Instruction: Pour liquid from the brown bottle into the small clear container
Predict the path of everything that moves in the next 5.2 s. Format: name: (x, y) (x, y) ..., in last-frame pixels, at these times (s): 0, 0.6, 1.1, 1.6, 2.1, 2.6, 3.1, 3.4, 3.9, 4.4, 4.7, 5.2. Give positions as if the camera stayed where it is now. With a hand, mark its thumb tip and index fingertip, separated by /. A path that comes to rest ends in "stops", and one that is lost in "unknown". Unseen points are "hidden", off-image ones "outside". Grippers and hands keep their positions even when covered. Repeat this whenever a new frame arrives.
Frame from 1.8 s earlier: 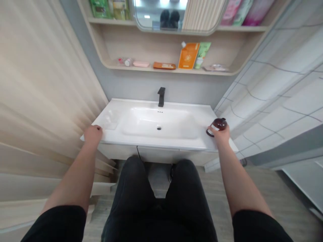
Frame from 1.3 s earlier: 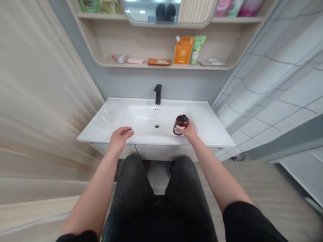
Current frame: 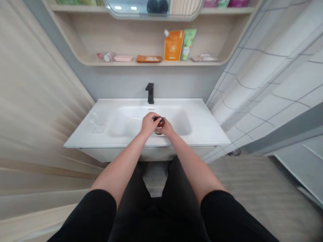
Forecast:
brown bottle with white label: (159, 126) (160, 125) (160, 126) (159, 125) (100, 143) (78, 133) (78, 129) stops
black bottle cap: (156, 119) (159, 118) (157, 118) (159, 119) (83, 140) (67, 127) (69, 123) stops
small clear container: (97, 127) (97, 127) (97, 127) (97, 127) (97, 127) (97, 127) (97, 127) (116, 125) (145, 123) (155, 128) stops
white pump top with tube: hidden hidden hidden hidden hidden hidden hidden hidden (134, 121) (151, 122) stops
left hand: (160, 118)/(159, 117) (156, 118)/(161, 112) (161, 119)/(160, 114) (163, 125)/(161, 116) (101, 136)/(87, 129) (82, 127)/(72, 125) (80, 117)/(67, 108) (100, 120)/(97, 120) (139, 121)/(137, 119) (154, 124)/(152, 119) stops
right hand: (155, 130)/(159, 121) (154, 130)/(157, 121) (153, 130)/(156, 121) (154, 130)/(156, 121) (153, 127)/(154, 124) (154, 127)/(155, 127) (154, 127)/(155, 127) (155, 127)/(155, 127) (151, 136)/(151, 120) (154, 131)/(155, 124) stops

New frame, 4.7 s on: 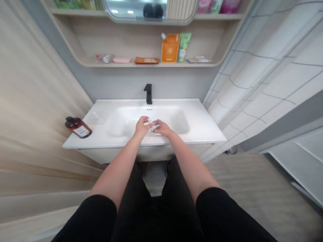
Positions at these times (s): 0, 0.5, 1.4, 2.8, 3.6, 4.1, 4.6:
small clear container: (154, 128) (156, 128) (156, 128) (155, 126) (171, 120) (198, 122) (200, 125)
white pump top with tube: (150, 122) (152, 122) (151, 123) (144, 119) (141, 120) (147, 121) (93, 135)
left hand: (154, 124)/(149, 119) (154, 125)/(150, 117) (154, 126)/(149, 119) (147, 119)/(145, 118) (144, 119)/(141, 118) (150, 121)/(146, 121) (98, 134)/(92, 137)
right hand: (153, 131)/(154, 125) (155, 131)/(155, 124) (154, 131)/(155, 125) (153, 130)/(157, 124) (167, 121)/(175, 117) (193, 124)/(203, 120) (194, 124)/(205, 122)

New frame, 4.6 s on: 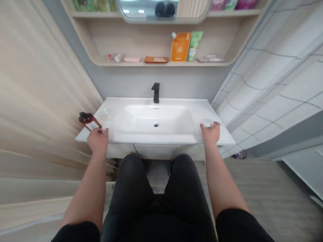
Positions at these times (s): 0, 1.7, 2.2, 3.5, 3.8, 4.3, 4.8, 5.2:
brown bottle with white label: (91, 122) (107, 120) (157, 139) (156, 144) (153, 146) (161, 143) (162, 142) (155, 143)
black bottle cap: (81, 118) (86, 116) (152, 134) (151, 137) (147, 135) (90, 128) (91, 129) (93, 130)
left hand: (107, 129)/(102, 132) (89, 111)/(93, 109) (158, 133)/(149, 131) (159, 137)/(157, 134) (152, 137)/(151, 136) (94, 128)/(88, 128) unknown
right hand: (201, 125)/(213, 123) (128, 147)/(139, 121) (148, 146)/(154, 133) (147, 152)/(153, 139) (147, 154)/(152, 140) (153, 151)/(158, 138) (154, 150)/(160, 137) (148, 151)/(157, 131)

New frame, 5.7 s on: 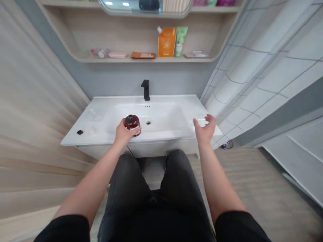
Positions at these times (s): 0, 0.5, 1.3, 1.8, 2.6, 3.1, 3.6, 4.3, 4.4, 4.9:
brown bottle with white label: (133, 125) (134, 118) (139, 117) stops
small clear container: (201, 122) (180, 116) (149, 121) stops
left hand: (140, 128)/(133, 122) (140, 120)/(133, 115) (142, 122)/(138, 114) (141, 124)/(139, 115) (139, 121)/(141, 115) stops
right hand: (192, 120)/(203, 115) (174, 121)/(181, 112) (148, 127)/(148, 117) stops

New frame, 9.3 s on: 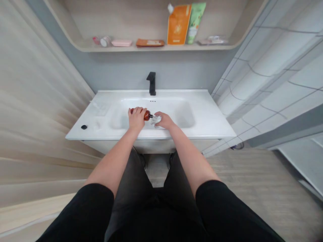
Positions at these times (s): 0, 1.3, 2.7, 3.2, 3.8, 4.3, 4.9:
brown bottle with white label: (143, 114) (143, 114) (143, 114) (143, 113) (143, 114) (144, 112) (137, 109)
small clear container: (156, 120) (156, 120) (156, 120) (156, 119) (156, 119) (159, 115) (211, 112)
left hand: (143, 117)/(148, 110) (142, 117)/(148, 110) (142, 116)/(148, 109) (143, 116)/(149, 110) (143, 117)/(148, 109) (148, 117)/(141, 110) (143, 113)/(135, 108)
right hand: (156, 125)/(154, 116) (156, 125)/(154, 115) (156, 125)/(154, 115) (156, 125)/(154, 115) (156, 125)/(154, 115) (156, 119)/(160, 109) (206, 115)/(216, 108)

